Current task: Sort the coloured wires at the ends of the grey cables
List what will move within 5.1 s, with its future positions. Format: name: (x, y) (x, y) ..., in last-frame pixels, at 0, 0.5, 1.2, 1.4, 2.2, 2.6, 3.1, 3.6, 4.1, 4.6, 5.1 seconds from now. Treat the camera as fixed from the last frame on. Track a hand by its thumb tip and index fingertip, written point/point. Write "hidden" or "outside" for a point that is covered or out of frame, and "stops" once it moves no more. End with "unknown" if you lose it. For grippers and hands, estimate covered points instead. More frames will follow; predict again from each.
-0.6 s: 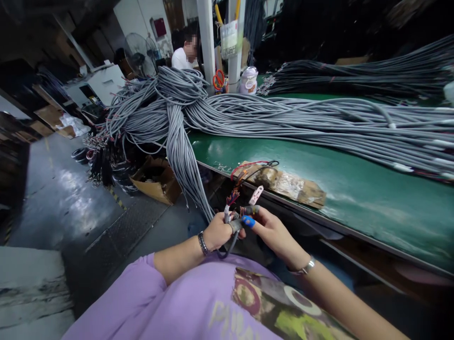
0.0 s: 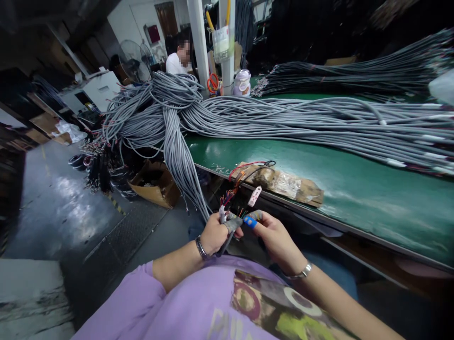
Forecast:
grey cable ends with coloured wires: (230, 230) (227, 227) (228, 224) (228, 224) (225, 222) (226, 223) (226, 222) (233, 220) stops
left hand: (245, 217)/(241, 231) (241, 211)/(236, 219) (246, 220)/(238, 227) (247, 221)/(239, 230) (240, 212)/(235, 220) (237, 210)/(235, 216) (245, 215)/(237, 221) (255, 212)/(245, 218) stops
right hand: (244, 217)/(248, 223) (243, 223)/(249, 228) (240, 218)/(244, 223) (242, 220)/(244, 223) (243, 216)/(247, 219) (241, 218)/(246, 222) (259, 194)/(249, 204) (262, 184)/(249, 197) (268, 184)/(252, 197) (262, 186)/(250, 196) (263, 186)/(251, 197)

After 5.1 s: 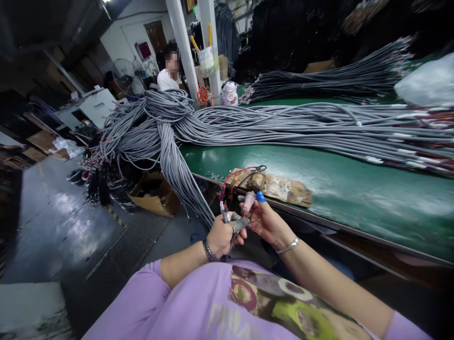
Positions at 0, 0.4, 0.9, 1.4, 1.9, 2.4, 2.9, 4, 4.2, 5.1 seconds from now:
left hand: (250, 217)/(241, 227) (246, 217)/(238, 222) (250, 215)/(241, 223) (244, 218)/(237, 223) (246, 214)/(240, 221) (245, 218)/(238, 225) (239, 210)/(235, 217) (243, 217)/(237, 225) (241, 218)/(236, 226) (248, 217)/(240, 224)
right hand: (256, 192)/(246, 202) (256, 194)/(248, 203) (254, 192)/(243, 200) (253, 194)/(246, 200) (254, 192)/(244, 199) (262, 194)/(247, 201) (251, 195)/(247, 203) (260, 199)/(247, 212) (251, 212)/(248, 218) (255, 197)/(248, 207)

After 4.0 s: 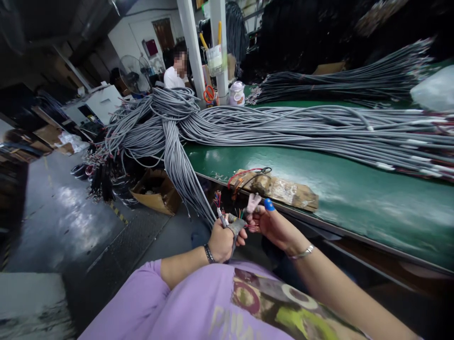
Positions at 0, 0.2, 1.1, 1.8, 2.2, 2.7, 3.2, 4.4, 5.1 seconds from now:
left hand: (246, 218)/(239, 226) (245, 219)/(238, 227) (252, 219)/(243, 225) (257, 218)/(246, 227) (251, 218)/(242, 227) (249, 220)/(242, 228) (242, 218)/(236, 225) (243, 223)/(235, 228) (247, 226)/(239, 230)
right hand: (264, 200)/(250, 213) (254, 213)/(251, 219) (259, 199)/(252, 209) (258, 193)/(249, 202) (264, 196)/(252, 206) (251, 228)/(252, 229) (247, 218)/(249, 224) (245, 222)/(243, 223) (242, 222)/(247, 229)

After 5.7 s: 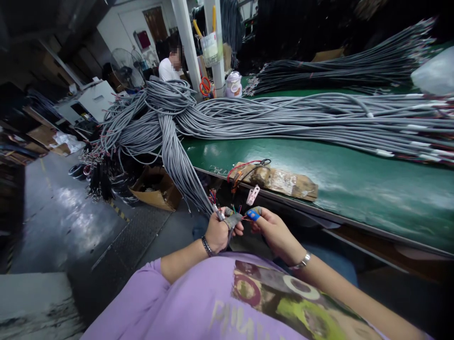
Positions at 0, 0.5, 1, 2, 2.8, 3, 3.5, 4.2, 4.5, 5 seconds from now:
left hand: (242, 213)/(234, 220) (250, 211)/(240, 216) (249, 209)/(241, 214) (249, 209)/(242, 214) (248, 210)/(240, 215) (248, 208)/(241, 214) (249, 208)/(241, 215) (255, 223)/(248, 229) (250, 216)/(243, 225) (252, 218)/(245, 225)
right hand: (247, 212)/(250, 219) (261, 189)/(250, 201) (260, 187)/(252, 200) (261, 185)/(245, 196) (258, 185)/(251, 194) (256, 184)/(251, 194) (255, 185)/(249, 192) (244, 216)/(247, 219) (252, 210)/(250, 214) (243, 212)/(248, 216)

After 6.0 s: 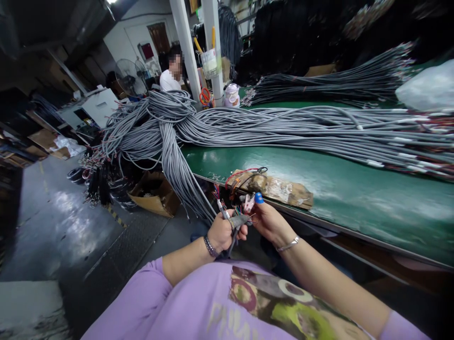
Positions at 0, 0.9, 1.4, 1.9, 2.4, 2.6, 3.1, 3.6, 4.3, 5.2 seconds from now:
left hand: (248, 215)/(243, 222) (249, 216)/(245, 223) (251, 216)/(244, 225) (241, 212)/(239, 219) (245, 213)/(241, 223) (243, 216)/(240, 224) (257, 232)/(249, 237) (246, 219)/(242, 228) (240, 216)/(237, 223) (251, 214)/(249, 222)

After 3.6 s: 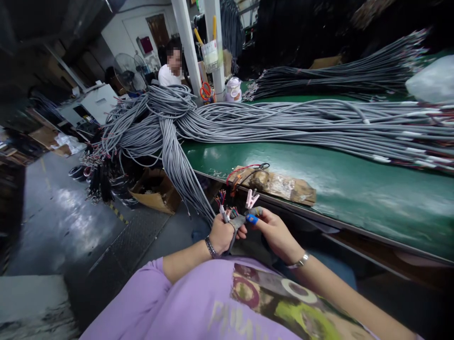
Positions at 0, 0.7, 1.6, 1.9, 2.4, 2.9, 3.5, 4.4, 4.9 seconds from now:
grey cable ends with coloured wires: (232, 226) (229, 225) (237, 224) (235, 226) (235, 224) (236, 226) (225, 222) (238, 235) (236, 232)
left hand: (248, 216)/(243, 225) (242, 212)/(238, 220) (253, 211)/(250, 219) (251, 215)/(247, 222) (247, 209)/(245, 216) (250, 210)/(246, 218) (241, 213)/(245, 214) (254, 240)/(257, 229) (250, 227)/(250, 223)

